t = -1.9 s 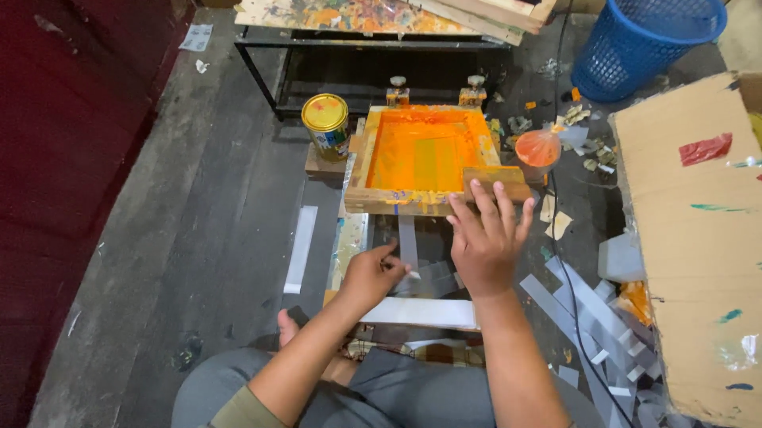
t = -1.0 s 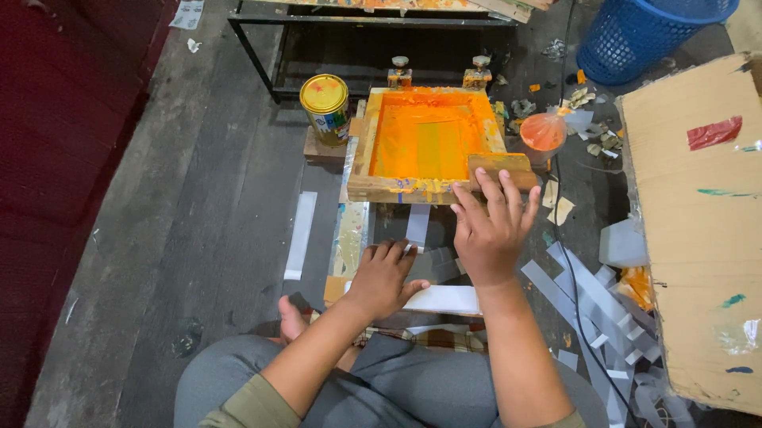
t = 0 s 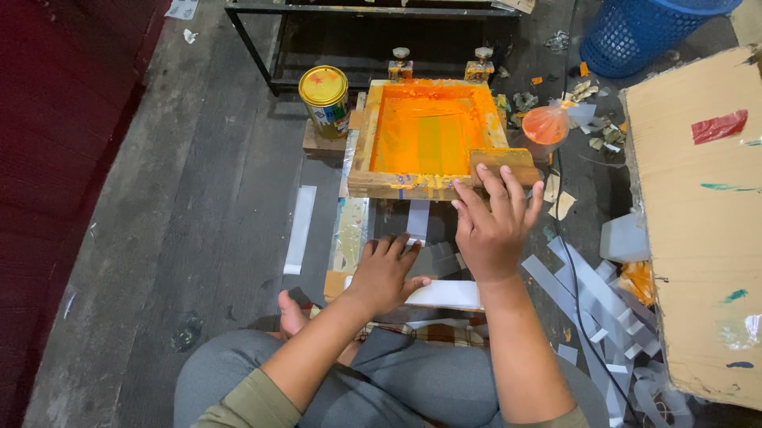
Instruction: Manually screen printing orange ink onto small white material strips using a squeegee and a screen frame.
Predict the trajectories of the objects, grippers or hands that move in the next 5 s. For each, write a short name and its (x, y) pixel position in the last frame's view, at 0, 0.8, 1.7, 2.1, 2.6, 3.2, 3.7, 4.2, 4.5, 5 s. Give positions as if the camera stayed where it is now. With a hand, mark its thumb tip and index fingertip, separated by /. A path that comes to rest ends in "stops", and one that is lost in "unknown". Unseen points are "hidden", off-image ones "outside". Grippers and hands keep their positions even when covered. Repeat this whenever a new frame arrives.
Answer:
wooden screen frame with orange ink: (430, 138) (429, 139) (429, 140) (429, 142) (431, 150) (430, 165) (431, 165) stops
wooden squeegee: (504, 165) (503, 166) (503, 167) (496, 168) (490, 178) (482, 198) (474, 210) (469, 221) (467, 187) (435, 174)
left hand: (430, 279)/(417, 245) (429, 279)/(418, 245) (434, 280)/(422, 245) (432, 264)/(428, 223) (425, 256)/(419, 214) (418, 262)/(411, 228) (412, 262)/(393, 227) (410, 241)/(386, 209) (410, 200)/(383, 172) (407, 172)/(387, 150)
right hand: (456, 195)/(455, 183) (456, 195)/(454, 185) (454, 196)/(454, 186) (453, 201)/(457, 186) (452, 219)/(461, 188) (450, 245)/(451, 199) (447, 241)/(450, 202) (460, 235)/(451, 217) (461, 199)/(455, 192) (442, 187)/(426, 166)

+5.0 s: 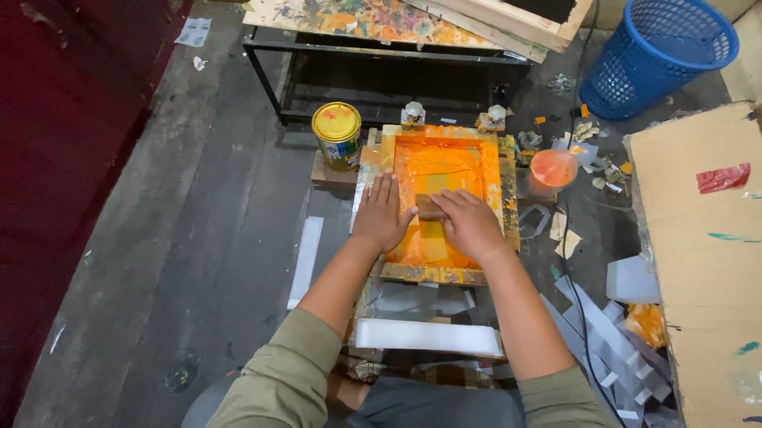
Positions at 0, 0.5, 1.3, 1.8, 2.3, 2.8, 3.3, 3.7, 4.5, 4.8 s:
wooden squeegee: (442, 206) (438, 245) (441, 200) (437, 243) (436, 241) (438, 191) (437, 222) (437, 249) (438, 200) (435, 216)
left hand: (415, 203)/(394, 180) (402, 247)/(388, 217) (399, 214)/(386, 188) (393, 255)/(383, 227) (390, 265)/(376, 239) (389, 219)/(378, 194) (393, 240)/(384, 214) (391, 279)/(380, 251) (392, 227)/(384, 201) (394, 236)/(384, 205)
right hand: (449, 219)/(433, 197) (446, 253)/(431, 244) (445, 210)/(431, 192) (438, 254)/(426, 235) (443, 245)/(425, 237) (442, 203)/(427, 183) (436, 232)/(425, 211) (442, 261)/(425, 246) (443, 211)/(426, 194) (436, 227)/(423, 206)

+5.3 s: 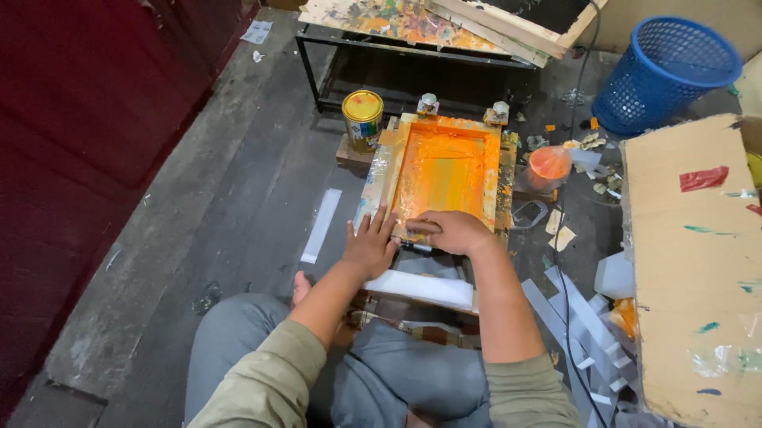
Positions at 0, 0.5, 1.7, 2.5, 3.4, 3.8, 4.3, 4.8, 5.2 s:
wooden squeegee: (430, 228) (432, 193) (430, 220) (436, 221) (439, 209) (436, 224) (444, 206) (443, 211) (447, 203)
left hand: (398, 237)/(395, 214) (399, 222)/(393, 192) (401, 214)/(390, 191) (406, 205)/(392, 179) (405, 209)/(392, 179) (400, 205)/(392, 179) (403, 207)/(392, 181) (406, 220)/(394, 194) (408, 204)/(396, 178)
right hand: (433, 237)/(419, 221) (436, 201)/(424, 185) (435, 227)/(421, 218) (437, 231)/(423, 219) (436, 218)/(430, 195) (438, 231)/(426, 219) (440, 213)/(432, 194) (443, 218)/(434, 209) (445, 209)/(433, 191)

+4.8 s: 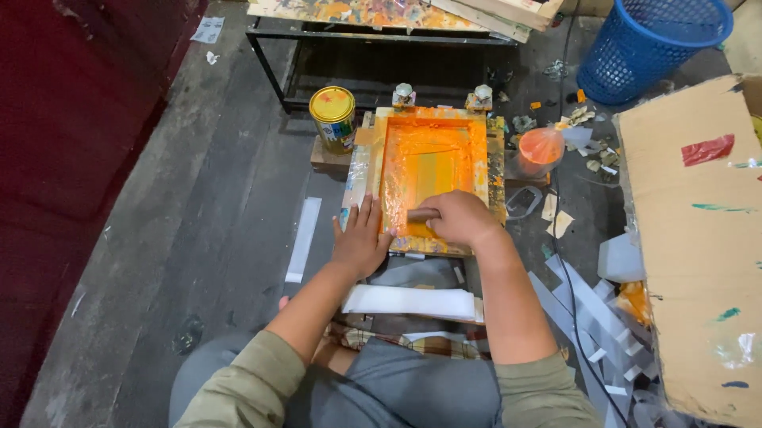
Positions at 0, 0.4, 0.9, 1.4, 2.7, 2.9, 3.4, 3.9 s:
wooden squeegee: (431, 214) (434, 204) (428, 231) (429, 203) (422, 213) (425, 230) (429, 194) (426, 221)
left hand: (393, 227)/(377, 200) (393, 210)/(378, 183) (389, 229)/(373, 201) (390, 204)/(372, 175) (391, 213)/(375, 183) (390, 228)/(373, 198) (391, 203)/(373, 176) (388, 225)/(372, 195)
right hand: (431, 222)/(421, 212) (432, 211)/(418, 192) (424, 241)/(414, 229) (430, 212)/(413, 190) (416, 223)/(410, 200) (422, 243)/(413, 222) (433, 205)/(414, 182) (417, 233)/(411, 207)

